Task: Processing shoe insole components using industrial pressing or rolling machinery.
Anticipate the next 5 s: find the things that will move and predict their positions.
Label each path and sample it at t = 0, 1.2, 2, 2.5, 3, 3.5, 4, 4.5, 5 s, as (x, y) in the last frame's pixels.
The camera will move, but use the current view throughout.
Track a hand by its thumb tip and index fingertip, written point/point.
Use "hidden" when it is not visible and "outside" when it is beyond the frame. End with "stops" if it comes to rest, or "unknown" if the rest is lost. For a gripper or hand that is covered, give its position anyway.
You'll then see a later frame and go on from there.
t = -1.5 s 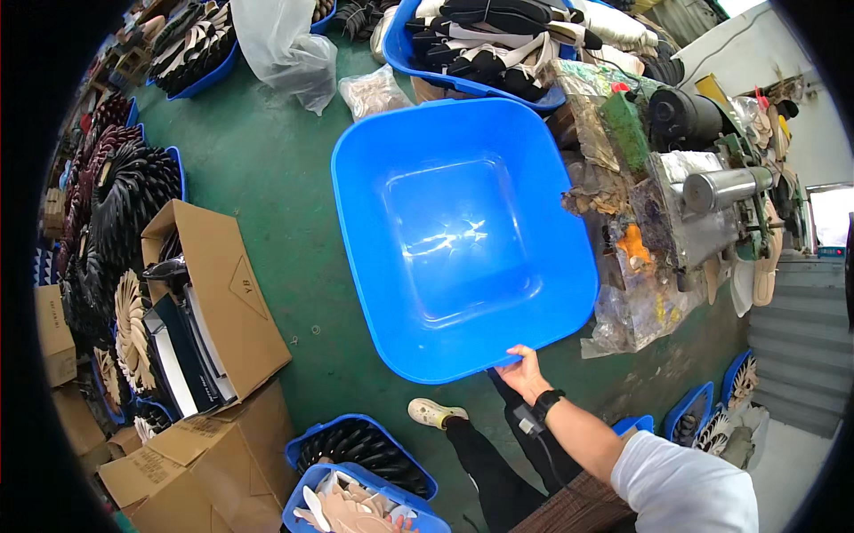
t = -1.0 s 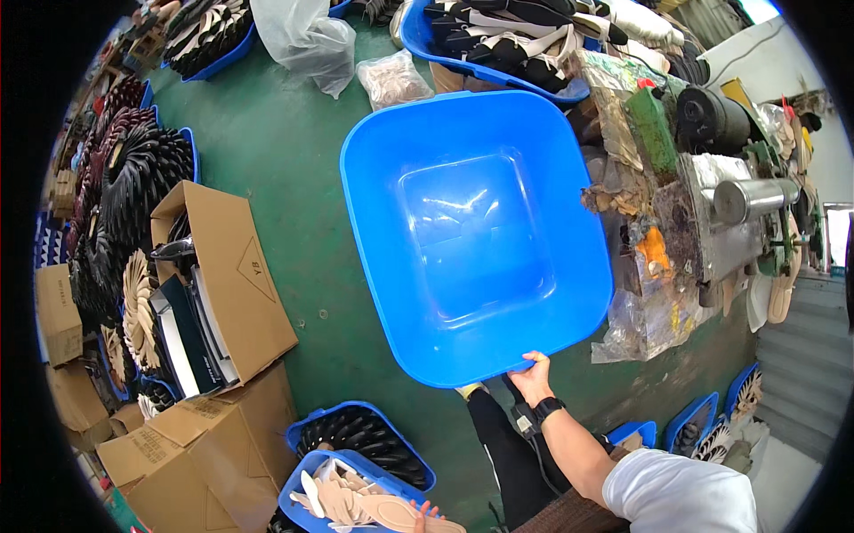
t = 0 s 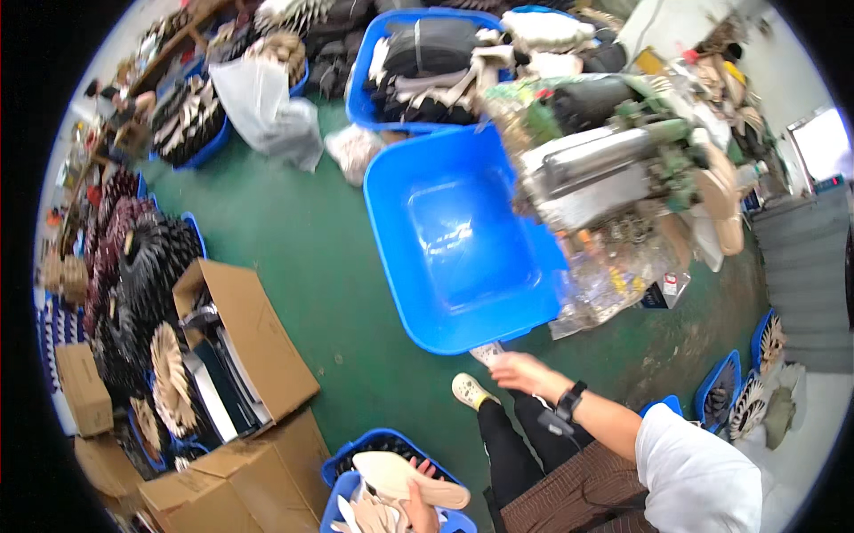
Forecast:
left hand: (414, 483)/(418, 466) (646, 346)/(641, 310) unknown
right hand: (505, 359)/(496, 362) (639, 278)/(630, 284) (742, 218)/(739, 200) (720, 200)/(708, 163) (717, 199)/(707, 164) (714, 198)/(703, 166) (713, 197)/(702, 167) (716, 201)/(705, 171) (720, 168)/(722, 158)

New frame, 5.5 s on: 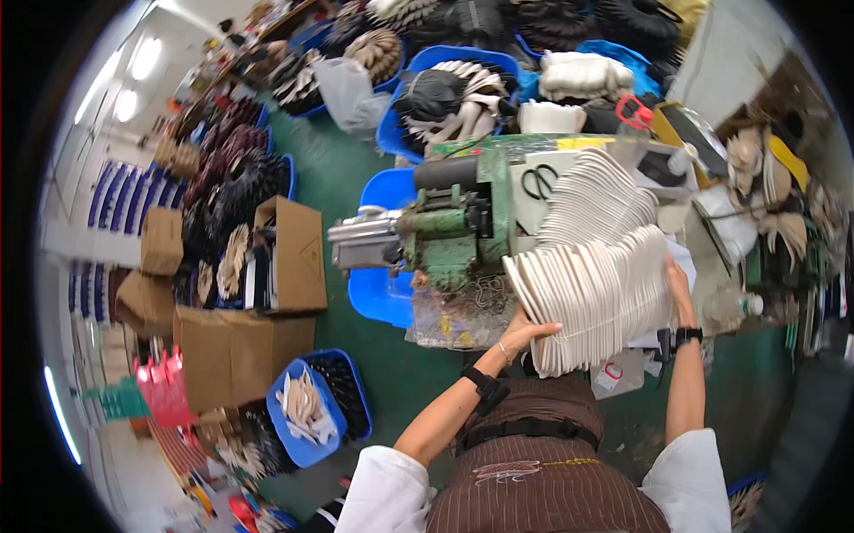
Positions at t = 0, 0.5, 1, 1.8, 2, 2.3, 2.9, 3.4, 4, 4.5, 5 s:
tied bundle of white insoles: (591, 300) (635, 292) (600, 295) (591, 295) (591, 293) (591, 294) (587, 299) (563, 310) (556, 312) (571, 310) (590, 302)
stack of beige and white insoles: hidden hidden hidden hidden hidden hidden hidden (635, 273) (685, 291) (704, 337) (719, 344)
left hand: (562, 327)/(543, 297) (564, 341)/(573, 303) (558, 328)/(580, 317) (605, 305)/(615, 278) (606, 304)/(616, 278) (603, 306)/(609, 287) (602, 307)/(609, 289) (599, 313)/(611, 303) (597, 316)/(608, 301) (554, 335)/(535, 290) (563, 308)/(544, 282)
right hand: (669, 259)/(664, 259) (743, 280)/(731, 267) (631, 296)/(660, 274) (608, 296)/(654, 264) (607, 297)/(652, 263) (609, 296)/(656, 267) (599, 298)/(641, 261) (613, 295)/(658, 265) (711, 294)/(708, 287) (724, 342)/(724, 318) (745, 353)/(736, 325)

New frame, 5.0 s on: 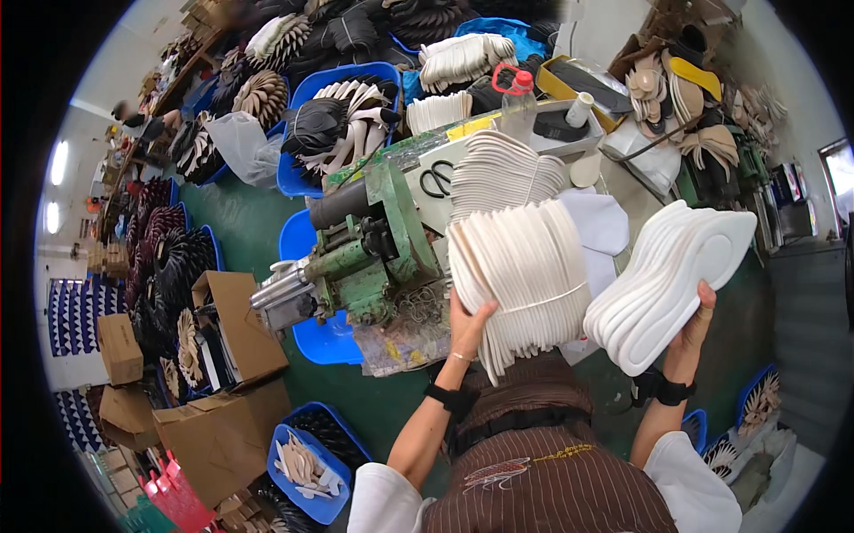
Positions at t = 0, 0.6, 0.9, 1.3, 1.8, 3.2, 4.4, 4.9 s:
tied bundle of white insoles: (520, 284) (488, 239) stops
stack of beige and white insoles: (670, 282) (557, 259) (229, 388) (223, 379) (236, 374) (242, 382) (242, 373) (248, 377)
small bunch of beige insoles: hidden hidden hidden hidden (255, 365) (296, 315) hidden hidden
small bunch of beige insoles: hidden hidden hidden hidden hidden hidden (326, 344) (312, 311)
left hand: (492, 301)/(466, 280) (526, 430)/(432, 346) (289, 457)/(209, 403) (248, 427)/(206, 386) (242, 400)/(226, 364) (227, 398)/(230, 368) (234, 384)/(224, 367) (235, 385)/(232, 364)
right hand: (702, 284)/(682, 256) (508, 351)/(592, 244) (303, 422)/(275, 384) (254, 424)/(251, 379) (253, 398)/(263, 362) (294, 325)/(299, 325) (322, 352)/(333, 332) (311, 328)/(316, 308)

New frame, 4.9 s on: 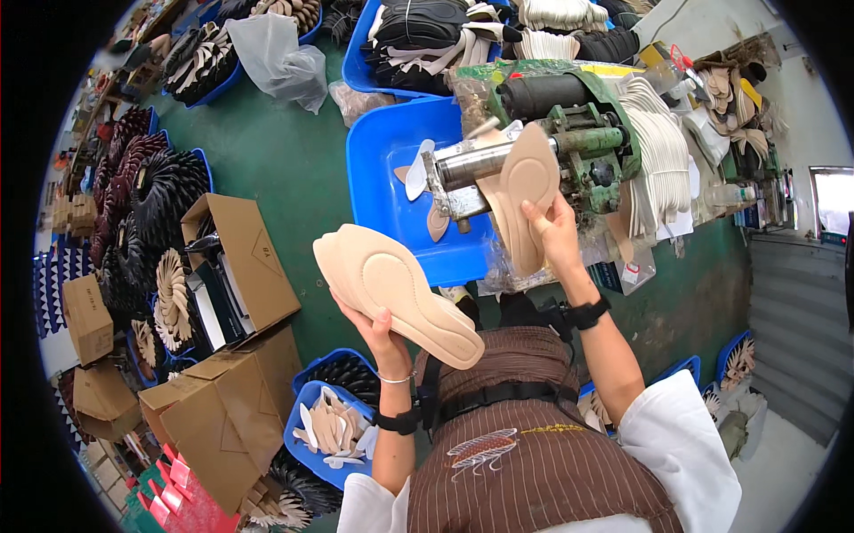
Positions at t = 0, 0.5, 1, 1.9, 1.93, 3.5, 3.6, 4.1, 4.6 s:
stack of beige and white insoles: (394, 293) (421, 276) (417, 267) (398, 280) (399, 281) (432, 271) (435, 268) (436, 270) (421, 279)
small bunch of beige insoles: hidden hidden (507, 243) (526, 207) (523, 226) (514, 188) hidden hidden hidden
small bunch of beige insoles: hidden hidden hidden hidden hidden hidden hidden (514, 247) (546, 190)
left hand: (380, 309)/(341, 280) (430, 297)/(357, 279) (453, 290)/(366, 271) (402, 294)/(347, 273) (402, 294)/(347, 274) (450, 302)/(407, 261) (456, 297)/(406, 261) (457, 298)/(442, 257) (415, 310)/(434, 261)
right hand: (524, 213)/(527, 191) (476, 279)/(478, 248) (502, 284)/(523, 240) (526, 225)/(528, 199) (526, 233)/(527, 208) (508, 229)/(503, 218) (479, 284)/(485, 243) (497, 296)/(516, 240) (535, 223)/(545, 193)

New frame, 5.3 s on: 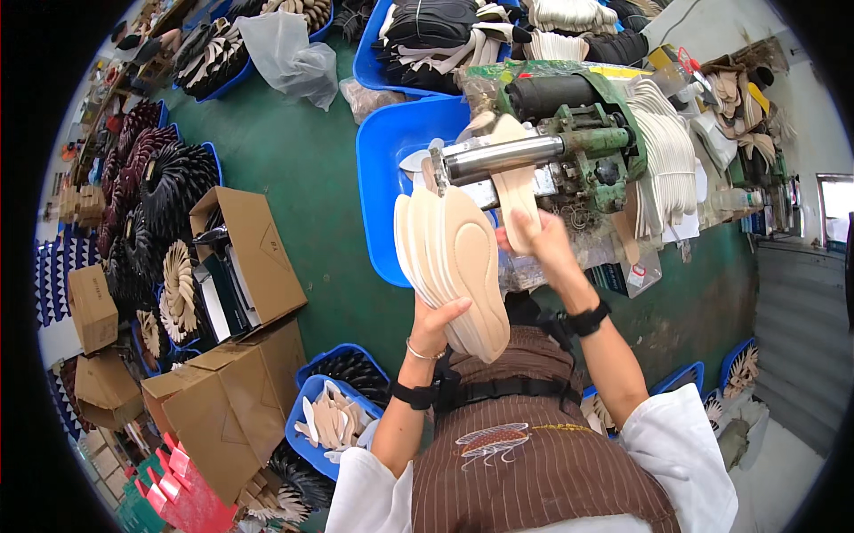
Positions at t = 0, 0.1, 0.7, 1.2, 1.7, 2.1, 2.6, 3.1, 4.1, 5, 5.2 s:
stack of beige and white insoles: (451, 266) (448, 262) (427, 267) (445, 271) (460, 271) (463, 273) (467, 269) (465, 268) (471, 262) hidden hidden
small bunch of beige insoles: hidden hidden (528, 248) (526, 215) hidden hidden hidden hidden hidden hidden hidden
left hand: (463, 301)/(455, 259) (473, 291)/(453, 254) (442, 291)/(434, 256) (445, 301)/(441, 264) (486, 295)/(472, 263) (482, 287)/(467, 262) (482, 282)/(470, 260) (473, 275)/(477, 260) (456, 265)/(475, 254) (630, 227)/(608, 215) (639, 189)/(609, 181)
right hand: (510, 223)/(501, 225) (489, 260)/(479, 246) (533, 257)/(539, 231) (522, 218)/(516, 210) (515, 221)/(510, 225) (513, 225)/(508, 226) (503, 254)/(504, 249) (528, 232)/(528, 232) (504, 241)/(501, 246) (685, 183)/(688, 182) (673, 172)/(669, 164)

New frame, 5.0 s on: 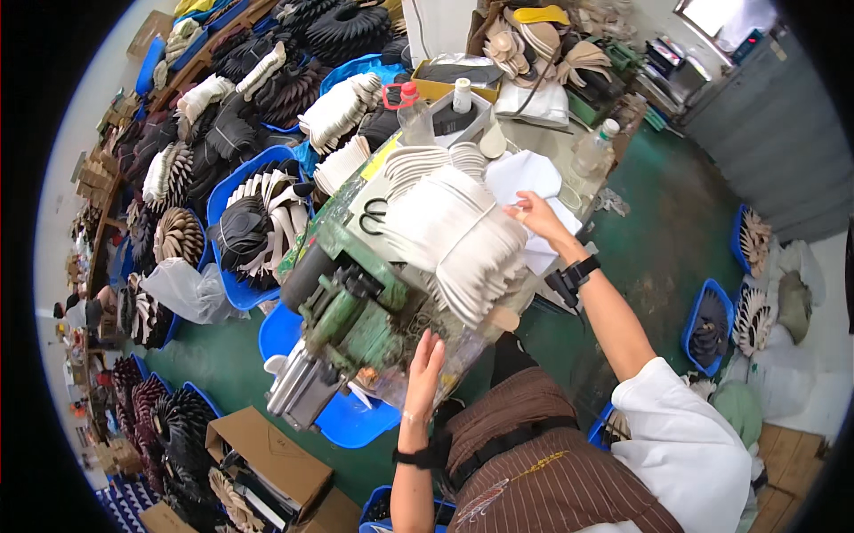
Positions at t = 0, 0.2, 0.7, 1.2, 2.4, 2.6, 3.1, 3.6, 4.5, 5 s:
tied bundle of white insoles: (456, 240) (450, 241) (544, 189) (549, 179) stops
tied bundle of white insoles: (434, 163) (434, 163) (434, 163) (451, 222) (499, 281) (481, 291) (473, 288) (474, 288) (468, 312) (476, 322)
stack of beige and white insoles: hidden hidden hidden hidden hidden hidden hidden hidden (473, 202) (481, 222)
left hand: (436, 345)/(428, 332) (444, 280)/(427, 283) (555, 246)/(526, 230) (451, 182)/(442, 143) (473, 348)/(462, 349) (456, 353)/(454, 360) (494, 280)/(464, 257) (494, 285)/(463, 267) (488, 284)/(461, 262) (469, 276)/(447, 265)
right hand: (502, 211)/(516, 197) (475, 219)/(481, 200) (577, 184)/(572, 166) (492, 315)/(481, 320) (517, 230)/(518, 182) (487, 264)/(487, 206) (475, 270)/(476, 203) (469, 265)/(471, 206) (467, 206)/(495, 170) (486, 190)/(477, 186)

